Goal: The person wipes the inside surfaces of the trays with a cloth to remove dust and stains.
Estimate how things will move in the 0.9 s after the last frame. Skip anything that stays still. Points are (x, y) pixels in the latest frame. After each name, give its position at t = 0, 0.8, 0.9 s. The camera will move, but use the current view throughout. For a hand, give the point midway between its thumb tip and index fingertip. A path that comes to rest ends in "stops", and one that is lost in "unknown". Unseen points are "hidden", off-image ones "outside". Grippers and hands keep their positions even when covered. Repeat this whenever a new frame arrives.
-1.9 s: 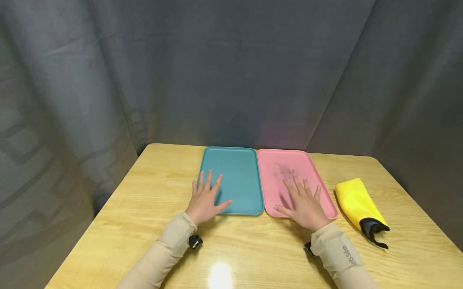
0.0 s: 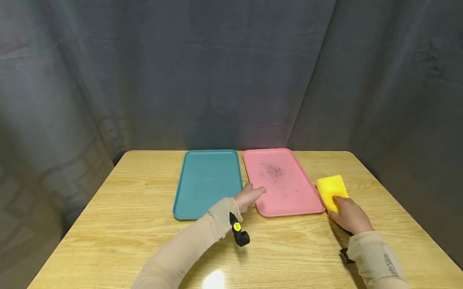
left hand: (263, 189) (261, 178) (259, 178)

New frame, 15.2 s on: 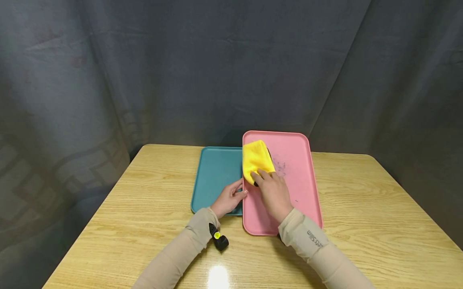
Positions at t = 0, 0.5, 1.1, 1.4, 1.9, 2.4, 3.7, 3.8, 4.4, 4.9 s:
yellow cloth with black trim: (258, 164) (258, 166) (259, 166) (262, 167) (266, 167) (272, 167) (283, 168) (284, 168) (288, 168) (291, 168)
right hand: (259, 181) (259, 184) (261, 184) (263, 184) (268, 184) (274, 184) (284, 184) (285, 184) (290, 184) (293, 184)

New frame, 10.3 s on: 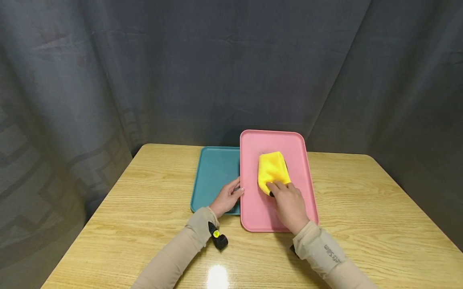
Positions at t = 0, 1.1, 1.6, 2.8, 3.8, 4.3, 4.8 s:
yellow cloth with black trim: (273, 175) (263, 177) (259, 179) (257, 184) (261, 184) (265, 184) (269, 184)
right hand: (274, 193) (264, 195) (261, 197) (258, 202) (262, 202) (266, 201) (270, 201)

